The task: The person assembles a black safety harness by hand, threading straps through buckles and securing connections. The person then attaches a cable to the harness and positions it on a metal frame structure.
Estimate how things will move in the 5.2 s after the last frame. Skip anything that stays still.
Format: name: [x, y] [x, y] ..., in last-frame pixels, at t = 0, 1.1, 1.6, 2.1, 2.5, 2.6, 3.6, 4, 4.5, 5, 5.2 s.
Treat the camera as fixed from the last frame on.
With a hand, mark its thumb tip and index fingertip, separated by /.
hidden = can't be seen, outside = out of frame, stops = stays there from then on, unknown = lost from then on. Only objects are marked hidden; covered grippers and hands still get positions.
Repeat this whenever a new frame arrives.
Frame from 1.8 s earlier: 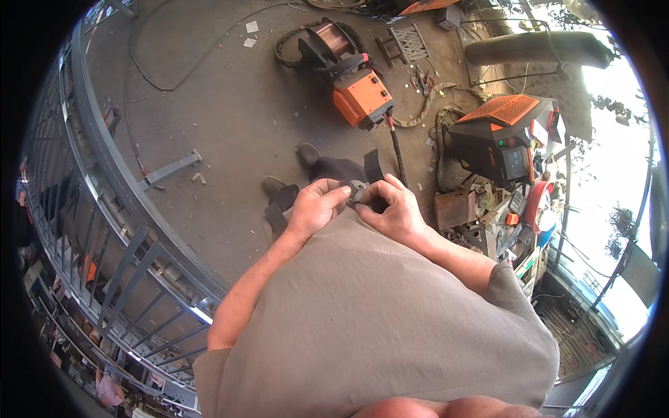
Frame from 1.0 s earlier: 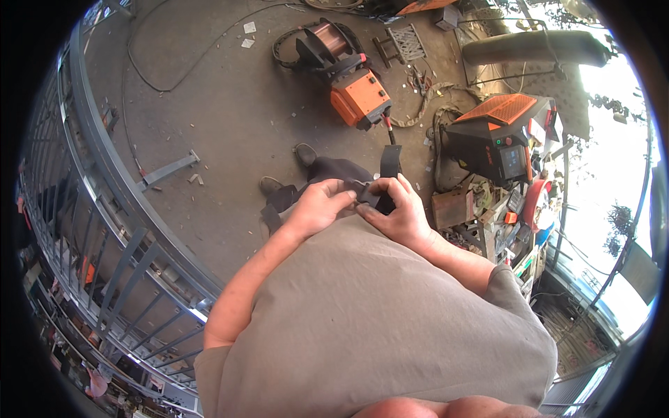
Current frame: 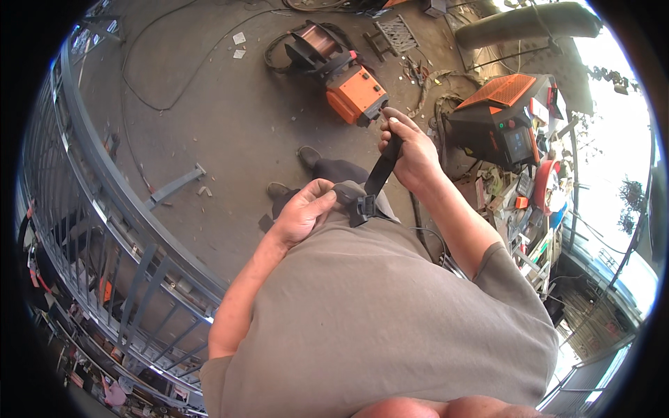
black harness with pouch and buckle straps: [364, 199] [342, 222] [344, 235] [337, 223] [334, 213] [334, 210] [335, 207] [334, 211] [336, 216] [338, 215] [341, 219]
left hand: [331, 194]/[336, 194] [338, 209]/[339, 207] [343, 246]/[341, 235] [319, 225]/[309, 221] [338, 238]/[335, 229] [338, 234]/[337, 225] [334, 228]/[337, 223] [325, 216]/[331, 210] [326, 219]/[330, 219] [321, 214]/[330, 202] [326, 219]/[334, 206]
right hand: [391, 121]/[383, 112] [346, 208]/[341, 215] [339, 212]/[338, 219] [348, 208]/[343, 214] [348, 197]/[343, 205] [348, 197]/[341, 206] [343, 212]/[340, 201] [346, 232]/[344, 211] [349, 236]/[350, 218] [359, 240]/[356, 234] [358, 241]/[352, 236]

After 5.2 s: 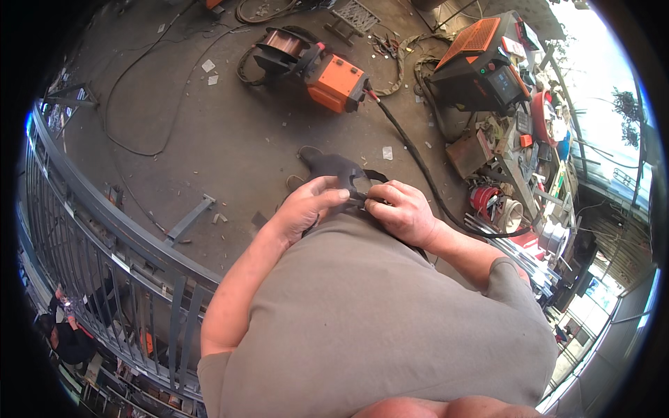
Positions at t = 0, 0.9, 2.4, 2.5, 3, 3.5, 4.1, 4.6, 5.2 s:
black harness with pouch and buckle straps: [356, 192] [345, 185] [340, 189] [338, 187] [356, 184] [353, 186] [355, 189] [352, 177] [359, 165]
left hand: [342, 195]/[346, 182] [322, 180]/[325, 176] [319, 180]/[324, 179] [321, 177]/[326, 178] [349, 192]/[351, 191] [347, 195]/[350, 180] [346, 187]/[348, 180] [340, 176]/[343, 181] [356, 172]/[360, 173]
right hand: [379, 210]/[372, 205] [374, 213]/[373, 208] [367, 199]/[356, 186] [364, 203]/[353, 187] [366, 189]/[359, 175] [368, 190]/[357, 179] [370, 192]/[359, 184] [376, 189]/[370, 176] [376, 194]/[369, 192]

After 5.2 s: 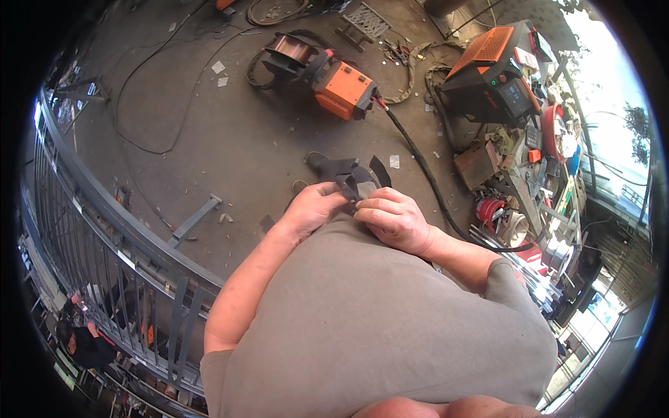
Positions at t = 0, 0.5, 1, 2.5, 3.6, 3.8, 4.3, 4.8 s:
black harness with pouch and buckle straps: [353, 186] [352, 189] [352, 183] [371, 189] [450, 224] [471, 201] [494, 122] [394, 190]
thin black cable: hidden hidden hidden [427, 244] [486, 275] [504, 259] [533, 236] [476, 249]
left hand: [351, 193]/[356, 193] [343, 184]/[348, 183] [337, 177]/[344, 181] [246, 199]/[255, 196] [286, 291]/[285, 290] [292, 290]/[289, 289] [300, 225]/[288, 208] [466, 124]/[476, 102]
right hand: [369, 217]/[360, 215] [367, 215]/[362, 203] [371, 185]/[366, 182] [380, 179]/[375, 179] [557, 171]/[551, 172] [564, 155]/[560, 160] [569, 96]/[552, 86] [535, 40]/outside

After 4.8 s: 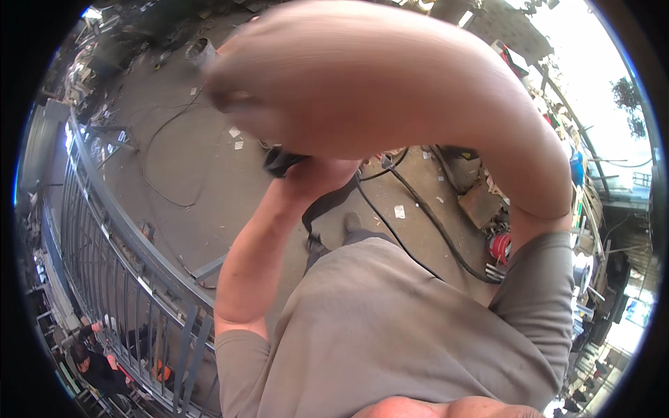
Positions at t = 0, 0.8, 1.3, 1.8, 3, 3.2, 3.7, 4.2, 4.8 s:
black harness with pouch and buckle straps: [319, 193] [272, 103] [209, 230] [150, 336] [250, 393] [240, 393] [229, 384] [236, 375] [236, 383]
thin black cable: [389, 228] [387, 181] [305, 135] [143, 97] [275, 288] [272, 277] [259, 246] stops
left hand: [370, 134]/[370, 114] [267, 96]/[278, 98] [166, 203]/[178, 192] [148, 347]/[140, 333] outside outside [265, 409]/[262, 406] [271, 404]/[271, 401] [256, 387]/[255, 387]
right hand: [242, 76]/[238, 64] [361, 244]/[376, 213] [303, 160]/[263, 147] [85, 173]/[82, 167] [203, 327]/[203, 323] [190, 341]/[190, 337] [181, 348]/[183, 347] [189, 342]/[191, 343] [236, 401]/[243, 397]

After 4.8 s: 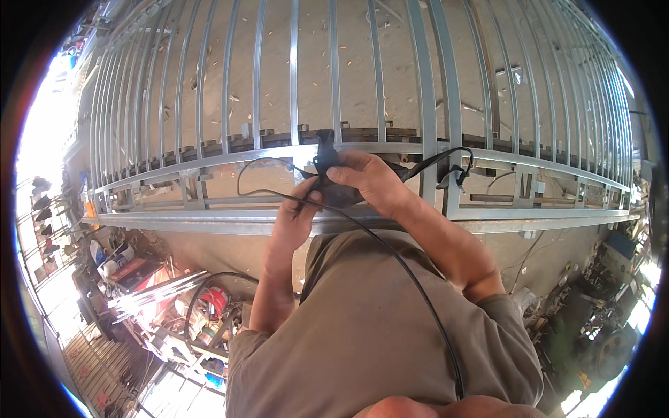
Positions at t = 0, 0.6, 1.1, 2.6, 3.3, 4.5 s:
black harness with pouch and buckle straps: [350, 183] [298, 181] [293, 178] [292, 188] [290, 187] [300, 179]
left hand: [316, 194]/[317, 176] [279, 175]/[283, 164] [278, 176]/[282, 173] [278, 183]/[281, 175] [291, 199]/[271, 176] [293, 199]/[277, 177]
right hand: [329, 168]/[323, 166] [293, 181]/[293, 168] [300, 176]/[302, 166] [297, 165]/[296, 166] [293, 179]/[293, 175] [306, 169]/[297, 176]

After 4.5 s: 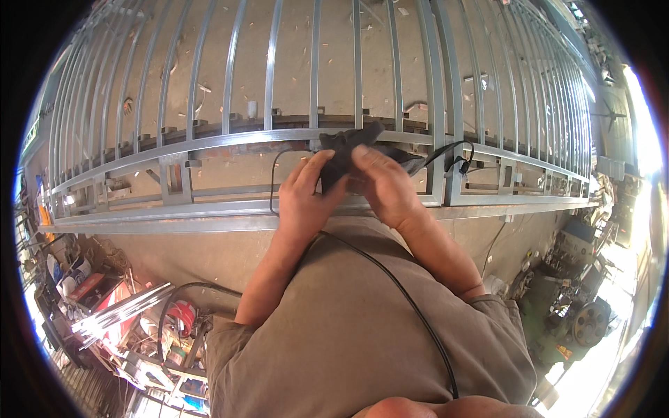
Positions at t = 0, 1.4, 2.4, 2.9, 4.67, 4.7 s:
black harness with pouch and buckle straps: [355, 155] [374, 157] [365, 153] [363, 150] [373, 164] [374, 163]
left hand: [341, 178]/[328, 151] [360, 182]/[346, 160] [359, 178]/[344, 150] [331, 175]/[334, 160] [338, 180]/[339, 177] [339, 180]/[340, 177]
right hand: [367, 144]/[351, 152] [361, 151]/[353, 156] [370, 149]/[362, 155] [363, 157]/[357, 156] [357, 172]/[358, 169] [357, 172]/[358, 169]

